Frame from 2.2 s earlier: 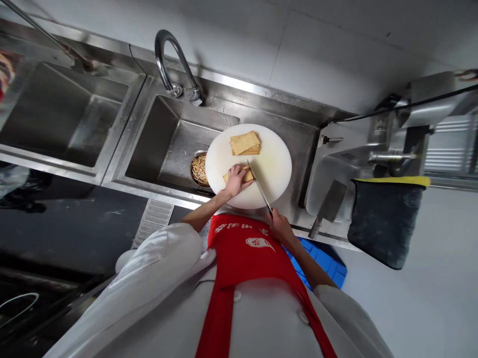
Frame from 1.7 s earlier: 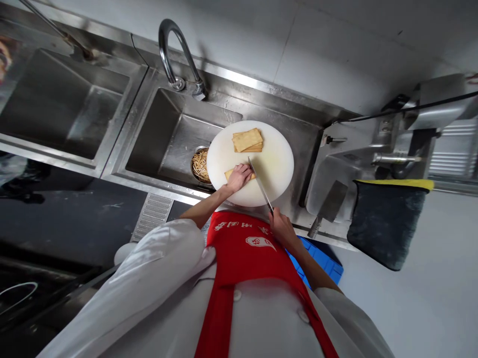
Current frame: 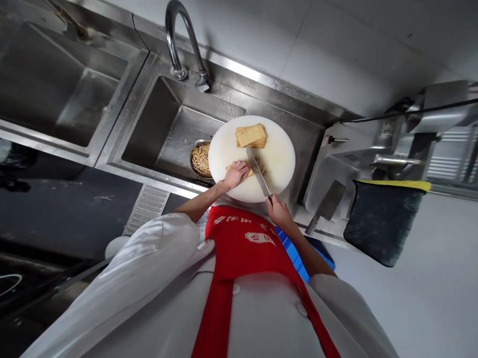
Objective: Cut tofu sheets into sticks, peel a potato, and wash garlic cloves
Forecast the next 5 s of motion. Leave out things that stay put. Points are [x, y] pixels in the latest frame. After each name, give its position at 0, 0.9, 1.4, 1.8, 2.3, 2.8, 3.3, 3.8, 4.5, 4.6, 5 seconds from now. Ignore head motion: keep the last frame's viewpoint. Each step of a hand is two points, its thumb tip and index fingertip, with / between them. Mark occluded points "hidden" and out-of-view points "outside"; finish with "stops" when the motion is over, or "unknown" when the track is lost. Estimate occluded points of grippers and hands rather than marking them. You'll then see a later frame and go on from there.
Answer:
steel cleaver with black handle: [259, 175] [257, 175] [253, 177] [254, 175] [249, 174] [245, 172] [244, 174] [244, 178] [239, 179] stops
stack of tan tofu sheets: [240, 171] [240, 172] [240, 173] [239, 173] [239, 174] [236, 175] [235, 176] [235, 178] [231, 176] stops
left hand: [250, 171]/[250, 173] [247, 172]/[248, 174] [246, 173]/[246, 173] [245, 173]/[245, 174] [244, 174]/[244, 174] [241, 174]/[241, 175] [239, 174]/[240, 175] [239, 175]/[239, 176] [232, 185]/[236, 175] unknown
right hand: [267, 201]/[269, 201] [266, 202]/[268, 202] [263, 203]/[266, 203] [262, 200]/[265, 201] [259, 199]/[262, 200] [256, 197]/[259, 198] [254, 198]/[257, 199] [253, 199]/[256, 199] [248, 197]/[244, 193] stops

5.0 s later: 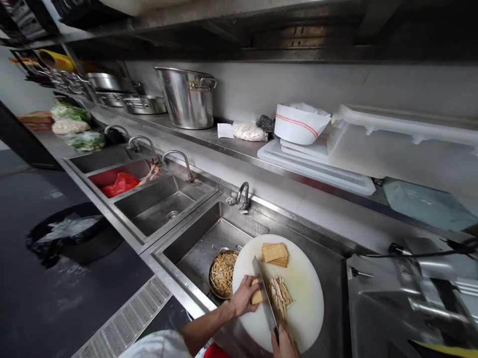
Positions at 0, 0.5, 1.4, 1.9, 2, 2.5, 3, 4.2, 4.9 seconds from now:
steel cleaver with black handle: [265, 297] [265, 290] [267, 282] [266, 281] [265, 284] [262, 283] [261, 280] [261, 276] [272, 283]
left hand: [258, 309]/[261, 292] [259, 293]/[263, 293] [261, 294]/[263, 291] [260, 295]/[262, 292] [260, 295]/[262, 293] [259, 295]/[262, 293] [258, 295]/[262, 292] [257, 292]/[261, 292] [262, 286]/[263, 289]
right hand: [271, 331]/[267, 327] [274, 322]/[269, 321] [277, 316]/[278, 320] [276, 314]/[277, 318] [276, 320]/[277, 323] [272, 316]/[274, 319] [272, 313]/[273, 318] [270, 308]/[272, 311] [281, 315]/[283, 319]

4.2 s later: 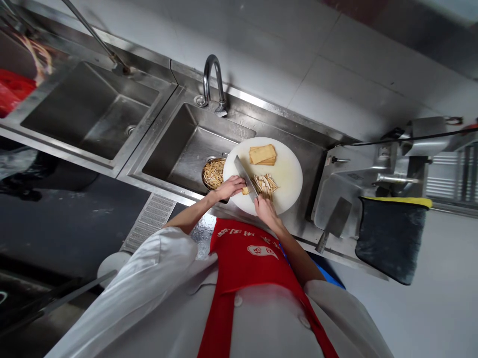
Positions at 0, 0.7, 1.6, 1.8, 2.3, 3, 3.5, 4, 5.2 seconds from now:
steel cleaver with black handle: [246, 179] [257, 182] [254, 184] [253, 180] [251, 180] [251, 181] [256, 177] [250, 179] [248, 178]
right hand: [256, 199]/[258, 200] [266, 201]/[267, 203] [262, 205]/[263, 206] [261, 201]/[262, 203] [260, 201]/[261, 202] [259, 202]/[261, 203] [262, 199]/[263, 201] [257, 200]/[258, 203] [254, 201]/[256, 203]

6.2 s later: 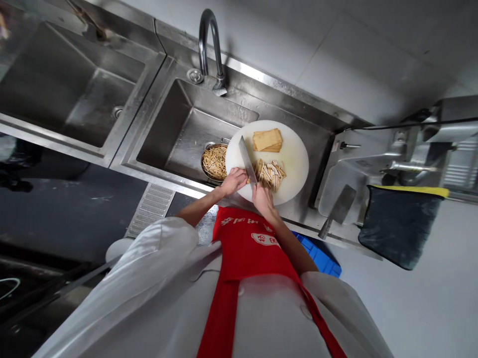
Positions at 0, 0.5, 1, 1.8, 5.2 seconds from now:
steel cleaver with black handle: [248, 163] [248, 163] [282, 162] [321, 184] [289, 185]
pile of thin tofu sticks: [270, 174] [270, 174] [270, 174] [295, 180] [288, 171]
left hand: [246, 180]/[248, 180] [245, 180]/[247, 181] [255, 181]/[256, 165] [281, 178]/[281, 167] [265, 171]/[263, 160]
right hand: [255, 187]/[256, 189] [254, 185]/[255, 187] [283, 186]/[279, 190] [319, 211]/[314, 214] [288, 203]/[290, 209]

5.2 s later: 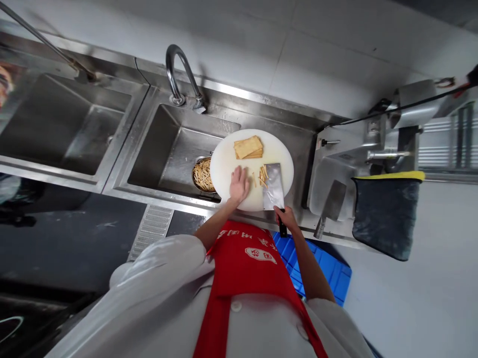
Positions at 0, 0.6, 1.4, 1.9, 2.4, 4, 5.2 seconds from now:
steel cleaver with black handle: [274, 189] [235, 185] [271, 185] [276, 189] [284, 189] [283, 187] [277, 196]
stack of tan tofu sheets: [249, 147] [249, 147] [248, 148] hidden hidden [263, 182] [257, 182]
pile of thin tofu sticks: [262, 176] [224, 172] hidden hidden hidden hidden hidden
left hand: [248, 179]/[245, 168] [229, 173]/[229, 163] [223, 140]/[225, 138] unknown
right hand: [274, 207]/[278, 213] [233, 204]/[240, 208] [271, 206]/[273, 212] [275, 210]/[274, 213] [280, 211]/[278, 210] [286, 213]/[281, 208] [281, 219]/[279, 220]

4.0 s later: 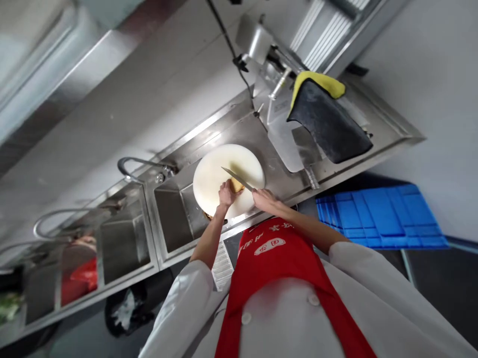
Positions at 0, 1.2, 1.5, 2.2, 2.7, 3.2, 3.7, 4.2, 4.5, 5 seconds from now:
steel cleaver with black handle: [240, 180] [247, 188] [243, 186] [239, 184] [239, 181] [235, 181] [230, 181] [230, 182] [225, 178] [224, 178]
left hand: [242, 190]/[232, 180] [235, 200]/[224, 184] [241, 193]/[232, 180] [240, 194]/[231, 184] [236, 187]/[239, 187] [236, 187]/[240, 187] stops
right hand: [258, 196]/[255, 194] [261, 203]/[265, 204] [257, 201]/[262, 202] [253, 198]/[254, 196] [252, 196]/[256, 195] unknown

